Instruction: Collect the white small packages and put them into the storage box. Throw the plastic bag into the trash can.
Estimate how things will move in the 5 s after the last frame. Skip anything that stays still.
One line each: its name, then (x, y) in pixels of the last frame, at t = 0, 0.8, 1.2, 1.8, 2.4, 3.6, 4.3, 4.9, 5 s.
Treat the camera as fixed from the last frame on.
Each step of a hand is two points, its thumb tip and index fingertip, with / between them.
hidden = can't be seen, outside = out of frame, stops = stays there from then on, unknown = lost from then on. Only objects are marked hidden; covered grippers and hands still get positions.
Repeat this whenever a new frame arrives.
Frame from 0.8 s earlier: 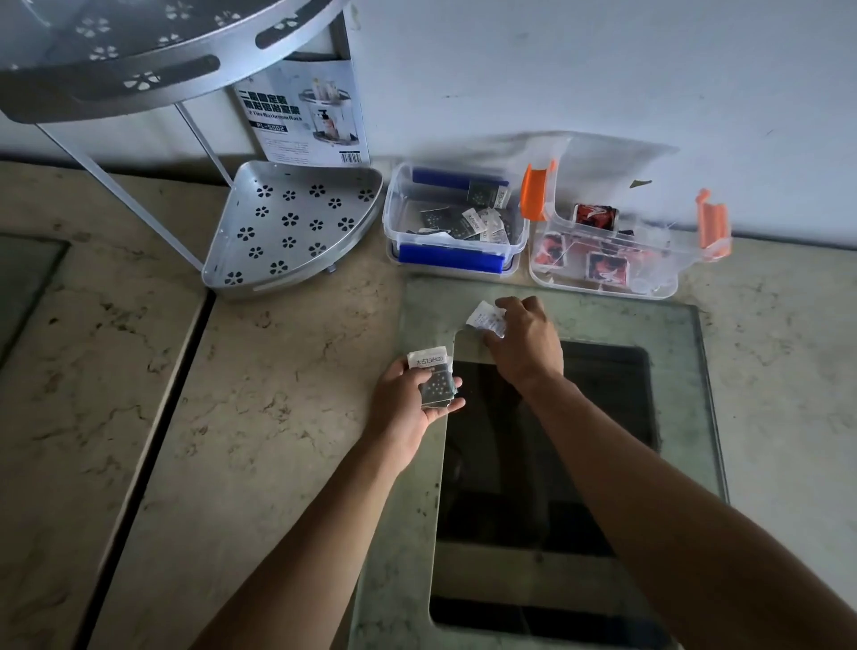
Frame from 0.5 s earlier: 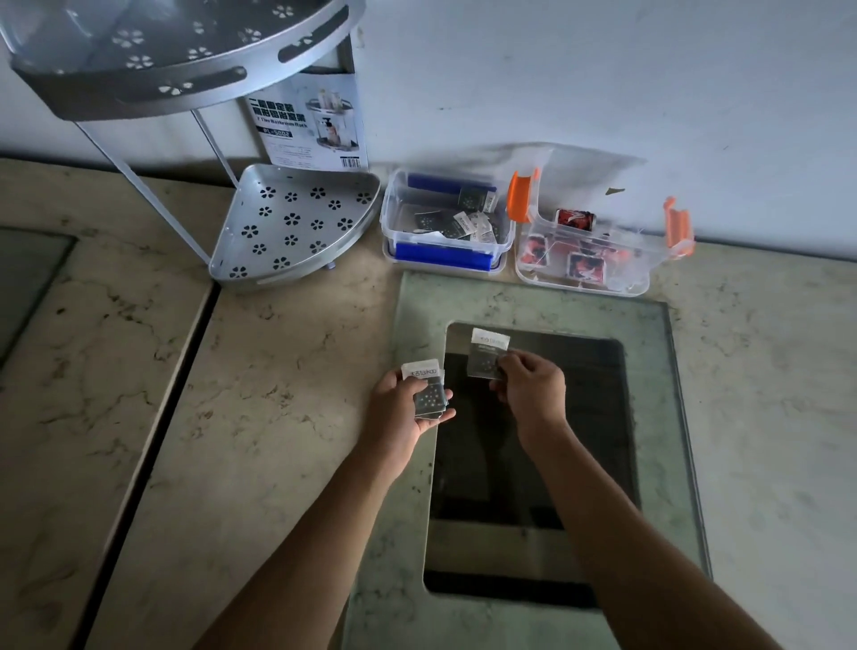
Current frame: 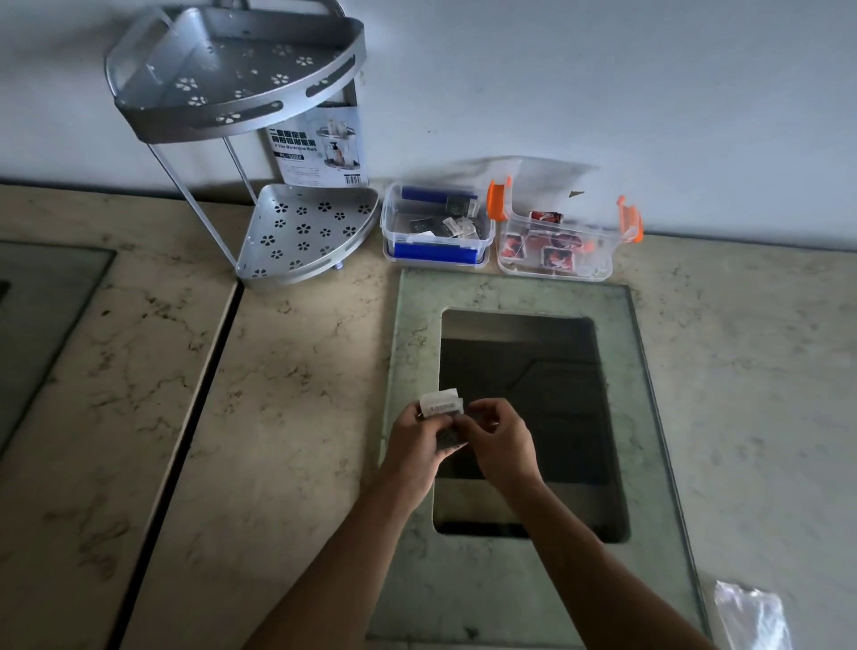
stack of small white-labeled packages: (443, 413) (467, 383) (431, 217) (427, 215) (450, 208) hidden hidden hidden hidden
clear plastic bag: (753, 620) hidden hidden hidden hidden outside outside outside outside
left hand: (451, 421)/(456, 408) (452, 388)/(449, 379) (420, 234)/(419, 225) (418, 189)/(419, 194) (470, 218)/(464, 242) (758, 609)/(758, 627) outside outside outside
right hand: (459, 416)/(469, 408) (476, 385)/(477, 369) (440, 224)/(447, 221) (435, 198)/(430, 210) (511, 256)/(503, 270) outside outside outside outside

